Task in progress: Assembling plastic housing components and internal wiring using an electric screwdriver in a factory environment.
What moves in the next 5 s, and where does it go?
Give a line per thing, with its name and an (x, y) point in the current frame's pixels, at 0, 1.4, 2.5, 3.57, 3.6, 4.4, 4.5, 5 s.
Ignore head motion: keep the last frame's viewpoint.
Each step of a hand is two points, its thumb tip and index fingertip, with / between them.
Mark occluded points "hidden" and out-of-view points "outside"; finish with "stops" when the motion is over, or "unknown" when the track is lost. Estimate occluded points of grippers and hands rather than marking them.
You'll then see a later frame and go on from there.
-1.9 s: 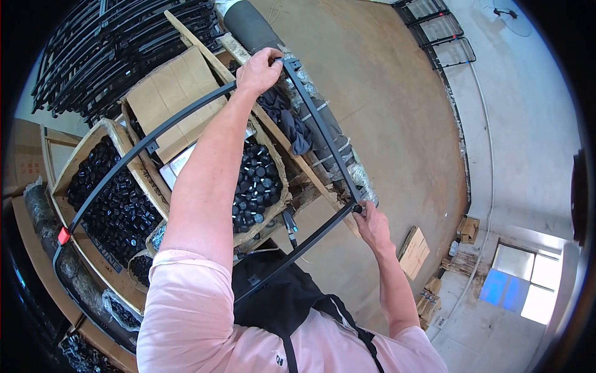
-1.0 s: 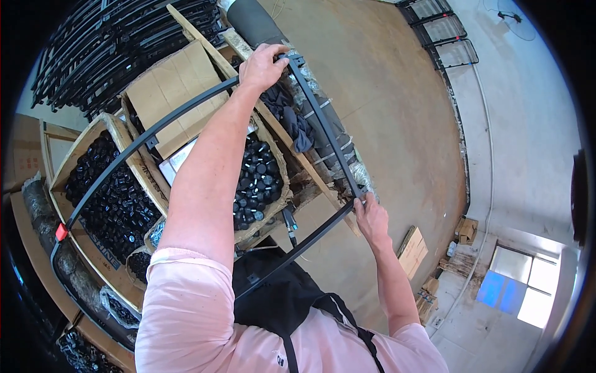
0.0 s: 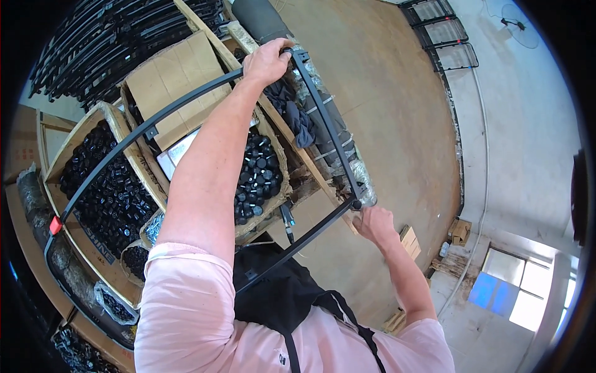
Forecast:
black metal tube frame with red clips: (209, 192) (201, 196) (201, 187) (183, 209) (180, 214) (151, 234) stops
left hand: (288, 55)/(289, 46) (287, 55)/(268, 28) (273, 57)/(256, 36) (206, 229)/(200, 223) (186, 250)/(181, 243) outside outside unknown
right hand: (355, 213)/(367, 212) (351, 202)/(359, 204) (343, 200)/(352, 203) (346, 192)/(355, 189) (345, 195)/(354, 187) (332, 205)/(332, 213) (321, 203)/(316, 216) (274, 274)/(289, 258)

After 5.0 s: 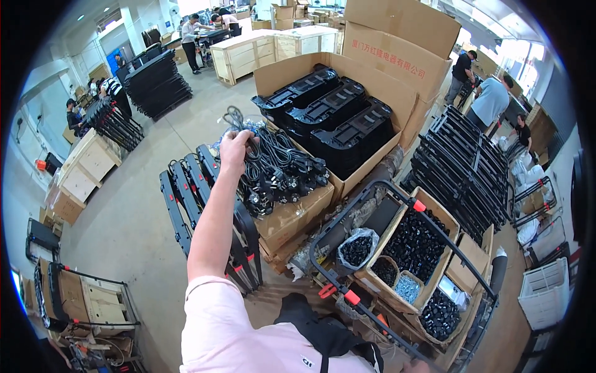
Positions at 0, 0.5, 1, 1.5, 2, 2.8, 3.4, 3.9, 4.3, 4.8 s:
black power cord with colored wire ends: (242, 132) (267, 139) (386, 232) (394, 252) (403, 263) (375, 288) (383, 345) (370, 372) (363, 362) (330, 355)
left hand: (247, 133)/(247, 136) (270, 151)/(281, 154) (372, 258)/(379, 254) (384, 268)/(384, 283) (394, 278)/(391, 291) (354, 311)/(345, 324) (328, 340)/(328, 316) (350, 357)/(345, 350) (345, 361)/(358, 345) (323, 334)/(327, 332)
right hand: (405, 363)/(411, 368) (402, 310)/(404, 311) (413, 218)/(405, 212) (412, 232)/(405, 241) (429, 229)/(422, 233) (426, 233)/(421, 234) (428, 308)/(415, 317) outside (367, 365)/(360, 367) (334, 359)/(330, 360)

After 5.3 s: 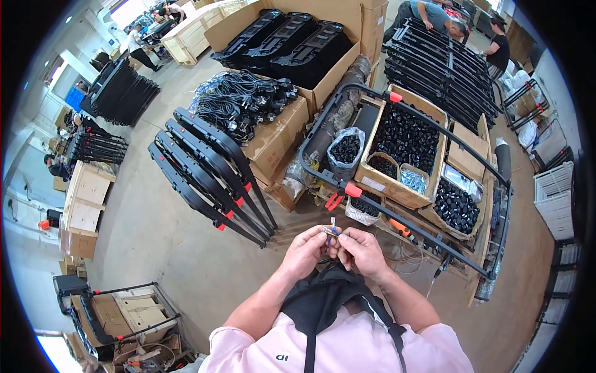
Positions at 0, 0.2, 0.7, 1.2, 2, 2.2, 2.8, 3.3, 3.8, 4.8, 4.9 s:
black power cord with colored wire ends: (334, 246) (332, 249) (333, 251) (335, 255) (332, 248) (317, 245) (315, 224) (320, 208) (315, 203) (305, 197) (307, 199)
left hand: (326, 232)/(336, 229) (325, 233)/(333, 236) (328, 239)/(339, 240) (333, 245)/(342, 246) (326, 240)/(327, 241) (312, 238)/(314, 239) (309, 212)/(312, 216) (317, 193)/(320, 197) (317, 187)/(322, 192) (300, 210)/(301, 206) (304, 215)/(307, 212)
right hand: (342, 235)/(335, 247) (338, 241)/(332, 253) (345, 245)/(341, 258) (346, 250)/(344, 263) (335, 238)/(335, 238) (322, 248)/(320, 244) (311, 225)/(313, 223) (321, 217)/(322, 218) (319, 204)/(314, 210) (316, 187)/(309, 191) (317, 186)/(309, 189)

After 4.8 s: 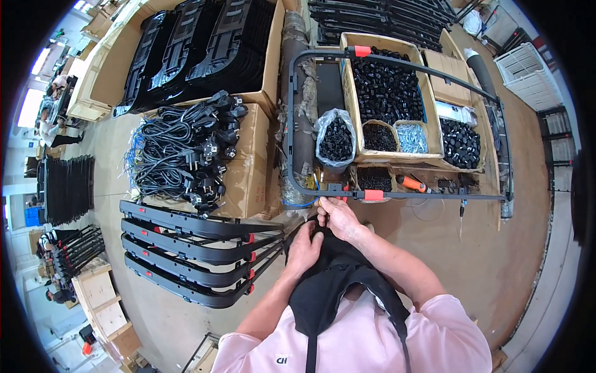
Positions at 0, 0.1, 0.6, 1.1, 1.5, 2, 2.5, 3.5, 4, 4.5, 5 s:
black power cord with colored wire ends: (317, 214) (320, 214) (322, 209) (322, 210) (319, 199) (316, 182) (312, 170) (318, 182) (320, 185) (324, 187) (325, 191)
small black plastic cord clip: hidden hidden hidden hidden hidden hidden hidden hidden (342, 124) (359, 201) (332, 211)
left hand: (320, 232)/(318, 225) (325, 233)/(324, 224) (323, 225)/(328, 229) (326, 229)/(335, 230) (318, 228)/(323, 227) (321, 203)/(326, 203) (322, 198)/(326, 201) (324, 198)/(326, 193) (329, 204)/(332, 205) stops
right hand: (324, 199)/(318, 206) (323, 197)/(317, 203) (326, 181)/(335, 183) (316, 182)/(318, 181) (325, 145)/(323, 150) (313, 160)/(319, 165) (303, 149)/(307, 152) (347, 132)/(344, 125) (347, 128)/(345, 124) (367, 195)/(363, 190) (334, 203)/(331, 203)

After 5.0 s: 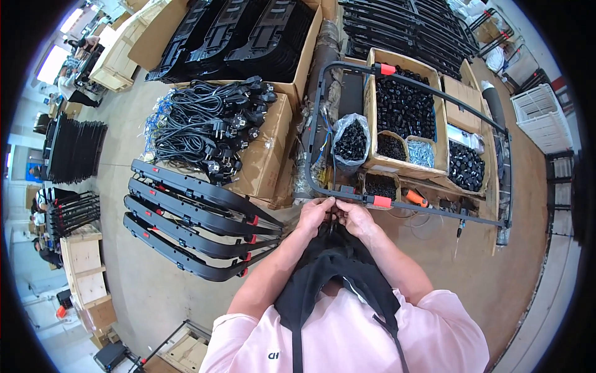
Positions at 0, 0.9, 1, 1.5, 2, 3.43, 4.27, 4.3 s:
black power cord with colored wire ends: (332, 188) (328, 191) (329, 191) (325, 200) (322, 205) (330, 203) stops
small black plastic cord clip: (335, 209) (327, 208) (327, 208) (326, 210) (321, 209) (320, 218) (330, 213) (330, 212)
red-handled pliers: (346, 202) (346, 202) (346, 202) (346, 202) (346, 202) (344, 203) (341, 233) (340, 233)
left hand: (332, 198)/(335, 203) (330, 212)/(333, 218) (329, 211)/(331, 215) (327, 215)/(330, 213) (323, 212)/(326, 213) (319, 218)/(325, 222) (328, 214)/(333, 215) (328, 214)/(333, 215)
right hand: (339, 201)/(336, 202) (332, 202)/(331, 197) (330, 203)/(328, 201) (328, 206)/(324, 204) (327, 208)/(321, 204) (338, 209)/(349, 199) (345, 245)/(351, 229) (344, 245)/(350, 229)

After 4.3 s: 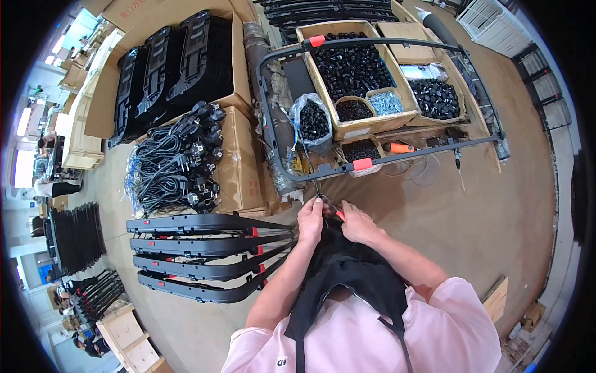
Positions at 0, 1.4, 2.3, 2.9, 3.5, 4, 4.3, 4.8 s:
black power cord with colored wire ends: (316, 185) (306, 170) (311, 174) (308, 182) (298, 193) (293, 187) (295, 195) (297, 190)
small black plastic cord clip: (320, 196) (312, 184) (314, 180) (315, 178) (309, 183) hidden hidden hidden
red-handled pliers: (338, 212) (323, 206) (317, 204) (325, 200) (320, 204) (315, 206) (334, 209) (328, 182)
left hand: (319, 199)/(325, 197) (310, 162)/(299, 164) (313, 152)/(306, 158) (311, 152)/(303, 160) (308, 154)/(299, 162) (306, 154)/(297, 162) (301, 153)/(293, 163) (304, 158)/(296, 166)
right hand: (346, 221)/(346, 204) (329, 223)/(324, 192) (319, 218)/(323, 186) (321, 218)/(321, 191) (315, 217)/(315, 199) (308, 217)/(305, 205) (326, 220)/(326, 216) (319, 189)/(321, 188)

